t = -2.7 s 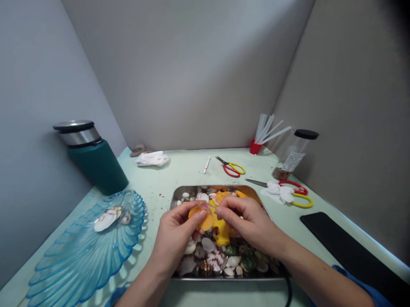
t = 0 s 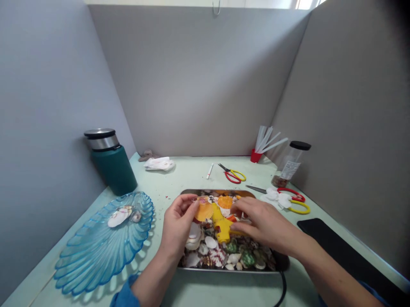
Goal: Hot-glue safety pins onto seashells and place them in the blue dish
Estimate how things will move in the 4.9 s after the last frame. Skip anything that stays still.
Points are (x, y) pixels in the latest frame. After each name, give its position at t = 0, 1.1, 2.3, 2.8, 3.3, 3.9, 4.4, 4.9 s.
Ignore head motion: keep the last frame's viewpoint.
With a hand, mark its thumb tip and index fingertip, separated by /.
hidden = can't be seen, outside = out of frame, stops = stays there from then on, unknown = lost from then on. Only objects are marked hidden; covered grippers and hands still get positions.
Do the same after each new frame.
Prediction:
yellow hot glue gun: (221, 223) (231, 218) (224, 230) (223, 232) (225, 233) (227, 230) (227, 239) (234, 227)
left hand: (200, 200)/(197, 197) (198, 199)/(195, 198) (198, 202)/(196, 203) (199, 202)/(196, 202) (196, 203)/(192, 202) (192, 202)/(190, 203) (193, 204)/(191, 202) (197, 204)/(194, 204)
right hand: (230, 224)/(233, 218) (230, 227)/(223, 217) (223, 232)/(218, 221) (221, 236)/(218, 224) (220, 238)/(219, 224) (223, 234)/(221, 219) (222, 243)/(218, 230) (227, 230)/(222, 219)

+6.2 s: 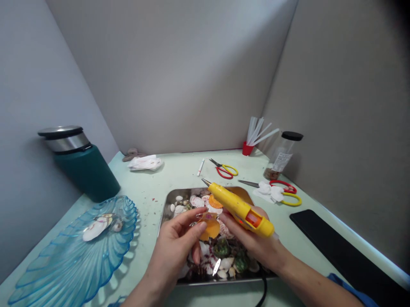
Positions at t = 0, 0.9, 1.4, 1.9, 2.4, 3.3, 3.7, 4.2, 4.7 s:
orange scallop shell with safety pin: (211, 226) (208, 229) (209, 228) (196, 218) (184, 208) (187, 213) (186, 210) (187, 214) (188, 214)
yellow hot glue gun: (240, 210) (238, 211) (238, 212) (231, 220) (224, 236) (225, 237) (226, 232) (225, 236) (224, 238)
left hand: (208, 221)/(207, 211) (204, 217)/(203, 217) (205, 220)/(202, 223) (190, 212)/(188, 212) (176, 211)/(178, 203) (182, 211)/(183, 208) (179, 207)/(178, 205) (182, 211)/(182, 207) (184, 212)/(184, 209)
right hand: (223, 215)/(225, 220) (222, 217)/(226, 225) (222, 216)/(227, 224) (216, 227)/(217, 223) (218, 245)/(212, 233) (220, 247)/(212, 230) (220, 238)/(215, 227) (221, 244)/(214, 232) (223, 250)/(213, 234)

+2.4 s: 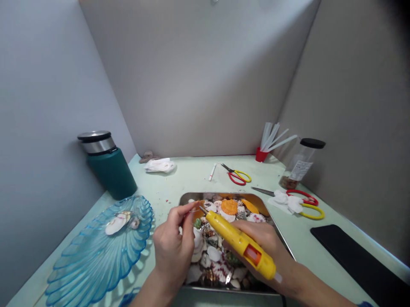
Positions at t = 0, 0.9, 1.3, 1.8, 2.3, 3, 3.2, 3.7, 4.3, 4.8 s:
orange scallop shell with safety pin: (199, 211) (202, 216) (200, 213) (202, 217) (202, 218) (203, 218) (203, 218) (201, 214) (209, 222) (216, 227)
yellow hot glue gun: (239, 243) (241, 244) (241, 239) (240, 243) (239, 244) (240, 242) (237, 246) (232, 221) (225, 236) (225, 236)
left hand: (192, 213)/(193, 206) (197, 214)/(198, 211) (195, 209)/(193, 208) (197, 214)/(197, 210) (198, 215)/(198, 212) (199, 214)/(198, 211) (199, 215)/(198, 212) (196, 207)/(193, 207) (204, 214)/(202, 215) (213, 218)/(209, 218)
right hand: (232, 252)/(226, 239) (235, 254)/(227, 236) (235, 245)/(229, 232) (236, 250)/(228, 238) (238, 256)/(228, 240) (238, 255)/(229, 239) (234, 251)/(226, 239) (241, 233)/(234, 218) (226, 217)/(225, 212) (229, 217)/(228, 229)

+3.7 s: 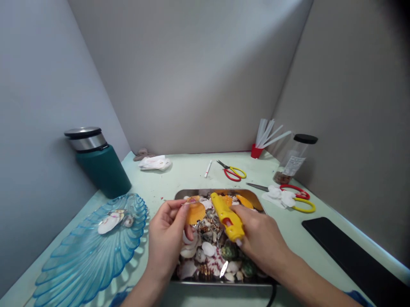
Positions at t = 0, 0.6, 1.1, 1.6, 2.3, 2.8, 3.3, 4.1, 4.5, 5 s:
orange scallop shell with safety pin: (195, 211) (203, 218) (210, 223) (212, 222) (213, 233) (210, 224) (211, 224) (215, 223) (212, 229) (214, 234)
yellow hot glue gun: (226, 217) (218, 231) stops
left hand: (189, 203)/(187, 204) (198, 210)/(195, 211) (207, 214)/(203, 214) (208, 215)/(210, 212) (205, 214)/(209, 220) (203, 211)/(207, 211) (209, 216)/(210, 212) (209, 230)/(218, 219) (210, 218)/(208, 211) (211, 223)/(213, 219)
right hand: (236, 228)/(228, 213) (220, 212)/(219, 208) (222, 213)/(222, 224) (224, 213)/(227, 228) (226, 217)/(227, 229) (216, 224)/(227, 234) (219, 219)/(223, 221) (227, 221)/(225, 224) (224, 222)/(222, 213) (224, 222)/(220, 217)

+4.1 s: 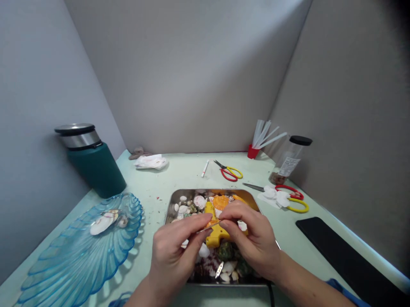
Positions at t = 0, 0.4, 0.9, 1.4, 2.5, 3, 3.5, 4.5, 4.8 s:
orange scallop shell with safety pin: (211, 223) (209, 230) (211, 235) (208, 229) (186, 209) (189, 208) stops
yellow hot glue gun: (215, 231) (215, 231) (215, 231) (215, 231) (235, 177) (222, 216) (218, 229) stops
left hand: (205, 231)/(215, 220) (206, 219)/(204, 212) (207, 223)/(209, 220) (211, 224)/(208, 211) (189, 203)/(187, 201) (188, 205)/(192, 200) (188, 204)/(193, 201) (182, 202)/(187, 200) (186, 203)/(189, 200)
right hand: (223, 222)/(221, 225) (221, 223)/(218, 214) (220, 223)/(217, 218) (222, 220)/(215, 216) (248, 185)/(229, 191) (218, 228)/(216, 222) (220, 239)/(213, 227) (221, 234)/(218, 226) (223, 235)/(218, 225)

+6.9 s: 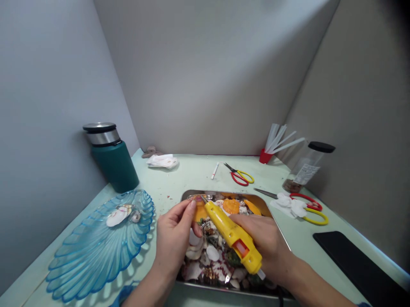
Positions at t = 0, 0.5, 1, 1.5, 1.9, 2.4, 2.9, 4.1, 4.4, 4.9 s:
orange scallop shell with safety pin: (200, 209) (198, 206) (200, 210) (202, 211) (202, 209) (195, 205) (208, 214) (214, 226) (213, 230) (215, 225)
yellow hot glue gun: (233, 235) (233, 234) (233, 236) (232, 236) (233, 233) (227, 225) (229, 234) stops
left hand: (197, 203)/(200, 200) (192, 201)/(196, 197) (197, 202)/(201, 199) (198, 204)/(201, 200) (198, 203)/(201, 200) (189, 199)/(193, 197) (203, 208)/(208, 203) (206, 214)/(214, 214) (207, 213)/(216, 216) (212, 213)/(215, 211)
right hand: (230, 241)/(228, 228) (233, 240)/(230, 228) (231, 243)/(228, 230) (230, 240)/(227, 226) (231, 238)/(229, 227) (243, 236)/(231, 223) (228, 217)/(226, 209) (231, 223)/(231, 233) (229, 226)/(238, 246) (230, 218)/(225, 216)

